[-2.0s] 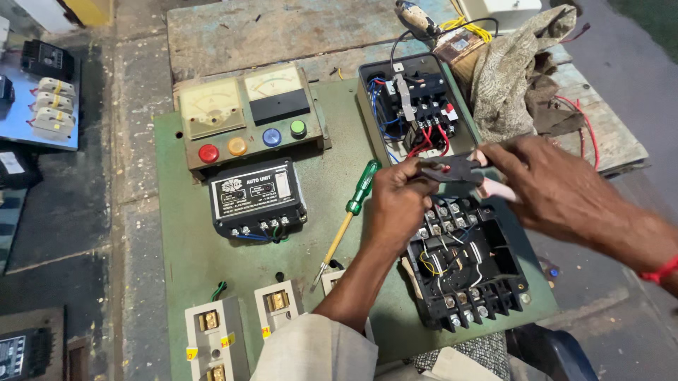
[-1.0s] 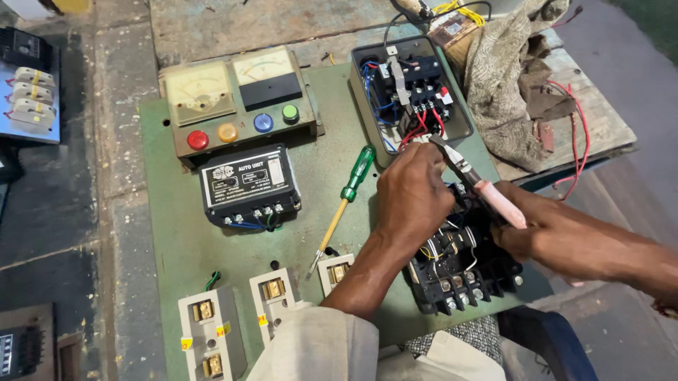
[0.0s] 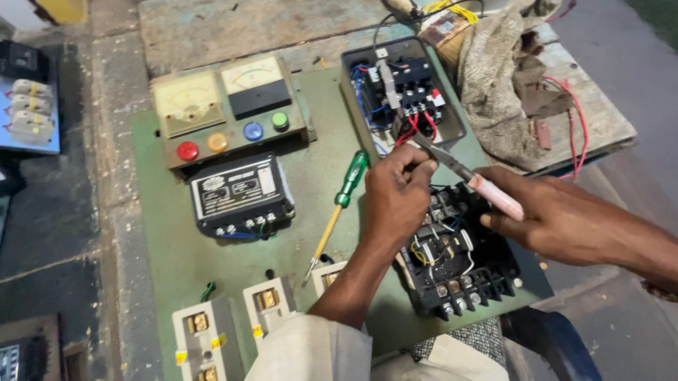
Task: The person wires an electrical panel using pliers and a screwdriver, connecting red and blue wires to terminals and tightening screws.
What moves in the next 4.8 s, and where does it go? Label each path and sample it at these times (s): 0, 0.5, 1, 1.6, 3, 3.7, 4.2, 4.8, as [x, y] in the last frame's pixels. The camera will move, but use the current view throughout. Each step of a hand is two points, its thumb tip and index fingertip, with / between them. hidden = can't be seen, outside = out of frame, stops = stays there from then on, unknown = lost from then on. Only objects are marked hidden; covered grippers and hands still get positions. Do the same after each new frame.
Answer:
pink-handled pliers: [474, 182] [492, 198] [506, 184] [521, 197] [526, 263] [488, 265] stops
short red wire with stripped end: [413, 161] hidden hidden hidden hidden [441, 178] [443, 175] [446, 173]
left hand: [433, 164]/[434, 171] [424, 178]/[435, 164] [444, 182]/[433, 185] [450, 167]/[441, 163] [426, 173]/[443, 166] [426, 181]/[445, 174] [436, 177]/[447, 172] [436, 176]/[449, 169]
right hand: [494, 226]/[494, 185] [432, 165]/[433, 129] [416, 192]/[436, 184] [422, 177]/[442, 175] [431, 250]/[445, 227] [462, 183]/[469, 174] [474, 189]/[470, 160] [481, 169]/[477, 176]

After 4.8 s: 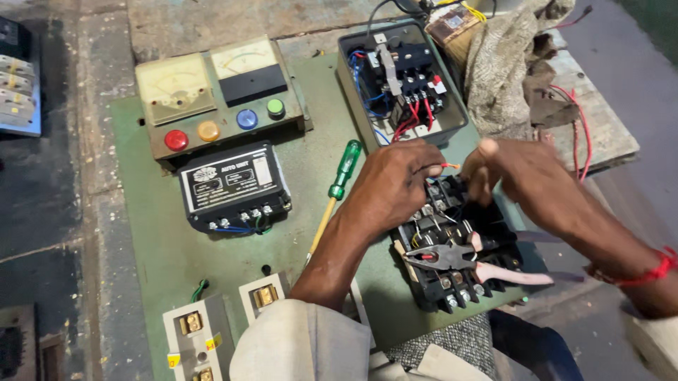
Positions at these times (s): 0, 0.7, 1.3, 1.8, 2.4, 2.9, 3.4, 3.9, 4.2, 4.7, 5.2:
pink-handled pliers: [483, 259] [483, 259] [485, 262] [573, 201] [540, 216] [530, 202] [563, 237] [544, 203] [531, 201] [560, 226] [540, 194]
left hand: [430, 169]/[442, 162] [424, 168]/[440, 166] [434, 168]/[439, 161] [437, 169]/[438, 161] [443, 174]/[445, 171] [442, 180]/[446, 178] [436, 175]/[444, 175] [443, 182]/[445, 180] [445, 181]/[442, 185] [436, 176]/[440, 173] [441, 176]/[441, 177]
right hand: [474, 163]/[470, 171] [469, 159]/[469, 192] [495, 285]/[496, 242] [580, 223]/[532, 191] [549, 260]/[533, 204] [551, 234]/[554, 180] [574, 258]/[532, 235] [566, 236]/[567, 166] [559, 236]/[562, 168] [574, 258]/[531, 236] [563, 221]/[565, 156]

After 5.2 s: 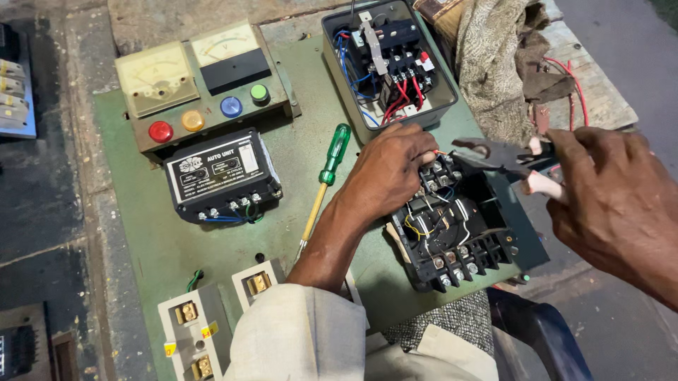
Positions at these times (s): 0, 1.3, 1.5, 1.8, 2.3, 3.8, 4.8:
pink-handled pliers: [533, 168] [517, 176] [516, 179] [517, 217] [513, 185] [475, 152] hidden
green-handled screwdriver: [324, 184] [324, 184] [324, 184] [324, 184] [324, 184] [324, 184] [335, 167]
short red wire with stripped end: [433, 152] [430, 154] [430, 154] [427, 157] [427, 154] [428, 156] [397, 147]
left hand: [433, 156]/[433, 156] [433, 157]/[432, 157] [430, 156]/[431, 159] [421, 159]/[429, 157] [427, 158]/[428, 156] [432, 162]/[438, 155] [356, 155]/[343, 126]
right hand: [558, 195]/[559, 128] [543, 207]/[545, 143] [543, 206]/[549, 155] [523, 247]/[496, 236] [534, 218]/[537, 153] [468, 151]/[481, 130] [408, 162]/[426, 163]

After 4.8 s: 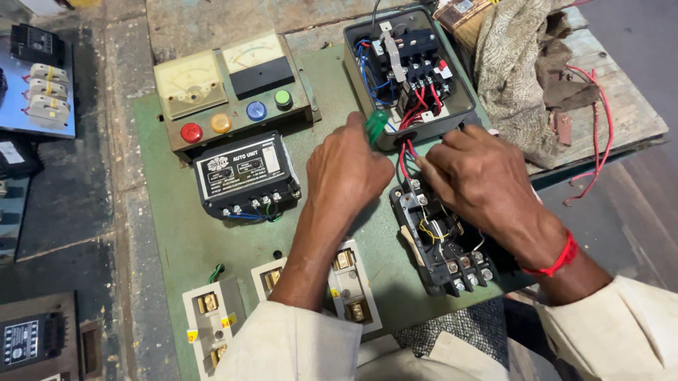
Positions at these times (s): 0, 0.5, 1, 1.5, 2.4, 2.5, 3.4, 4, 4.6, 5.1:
green-handled screwdriver: [350, 169] [356, 169] [356, 169] [356, 171] [389, 161] [399, 157] [500, 164] [471, 166] [515, 164] [511, 167]
short red wire with stripped end: [411, 151] [415, 149] [420, 153] [419, 151] hidden hidden [412, 164] [412, 167] [426, 166] [430, 165]
left hand: [370, 158]/[359, 131] [401, 149]/[390, 141] [399, 152]/[387, 148] [398, 155]/[385, 151] [408, 169]/[418, 149] [420, 161]/[431, 138] [395, 162]/[415, 147] [393, 171]/[416, 156] [394, 177]/[412, 169] [397, 177]/[421, 165]
right hand: [422, 166]/[440, 167] [427, 154]/[435, 154] [422, 154]/[432, 146] [425, 154]/[434, 150] [442, 158]/[438, 124] [455, 163]/[453, 130] [439, 175]/[443, 151] [436, 155]/[442, 151] [478, 153]/[477, 145] [475, 158]/[473, 151]

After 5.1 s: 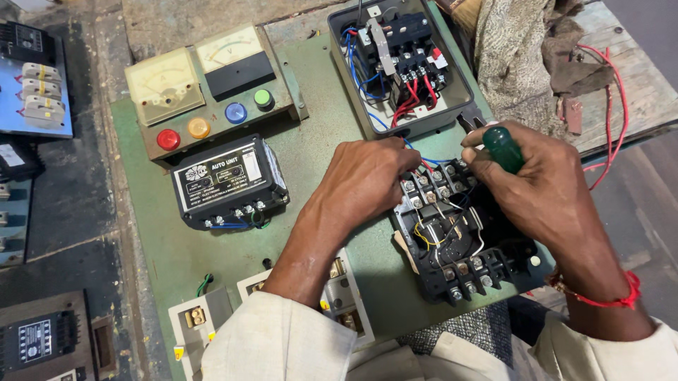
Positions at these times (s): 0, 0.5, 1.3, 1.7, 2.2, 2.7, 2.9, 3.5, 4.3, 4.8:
green-handled screwdriver: [511, 166] [511, 168] [510, 168] [515, 165] [508, 168] [538, 158] [588, 177] [593, 169] [588, 128] [562, 120]
left hand: [388, 178]/[414, 164] [395, 175]/[413, 166] [398, 170]/[418, 166] [407, 171]/[413, 168] [408, 171]/[414, 170] [388, 181]/[413, 168] [392, 174]/[415, 166] [389, 185]/[413, 167] [402, 177]/[414, 171] [397, 169]/[412, 163]
right hand: [471, 155]/[469, 147] [471, 157]/[471, 145] [470, 157]/[469, 146] [473, 155]/[469, 140] [467, 157]/[465, 145] [485, 147]/[487, 140] [649, 119]/[577, 123] [673, 141]/[590, 145] outside/[614, 103] outside/[598, 99]

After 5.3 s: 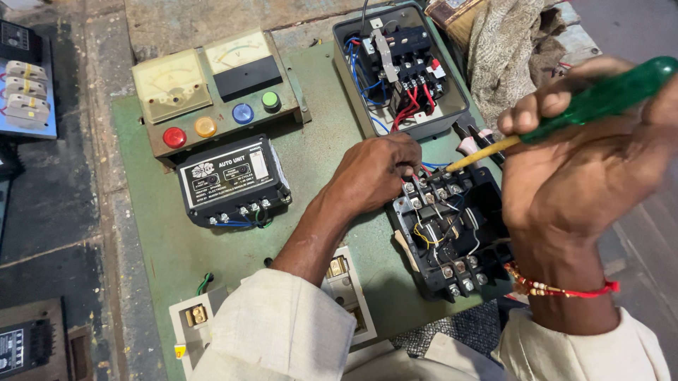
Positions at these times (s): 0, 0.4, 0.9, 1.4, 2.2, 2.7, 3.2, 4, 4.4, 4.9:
green-handled screwdriver: [546, 129] [513, 124] [526, 132] [496, 150] [503, 131] [508, 128] [499, 121] [497, 119] [480, 125] [472, 125]
left hand: [402, 170]/[418, 166] [395, 175]/[416, 166] [400, 171]/[410, 165] [392, 173]/[417, 166] [391, 173]/[416, 167] [401, 172]/[416, 171] [387, 177]/[421, 172] [394, 173]/[423, 171] [441, 177]/[436, 165] [438, 179]/[440, 162]
right hand: outside/[574, 114] [539, 113]/[582, 56] [525, 117]/[588, 43] [498, 145]/[512, 72] [511, 106]/[533, 48] [527, 112]/[540, 52] [508, 108]/[516, 38] [508, 100]/[517, 37] [473, 101]/[488, 38] [498, 62]/[508, 133]

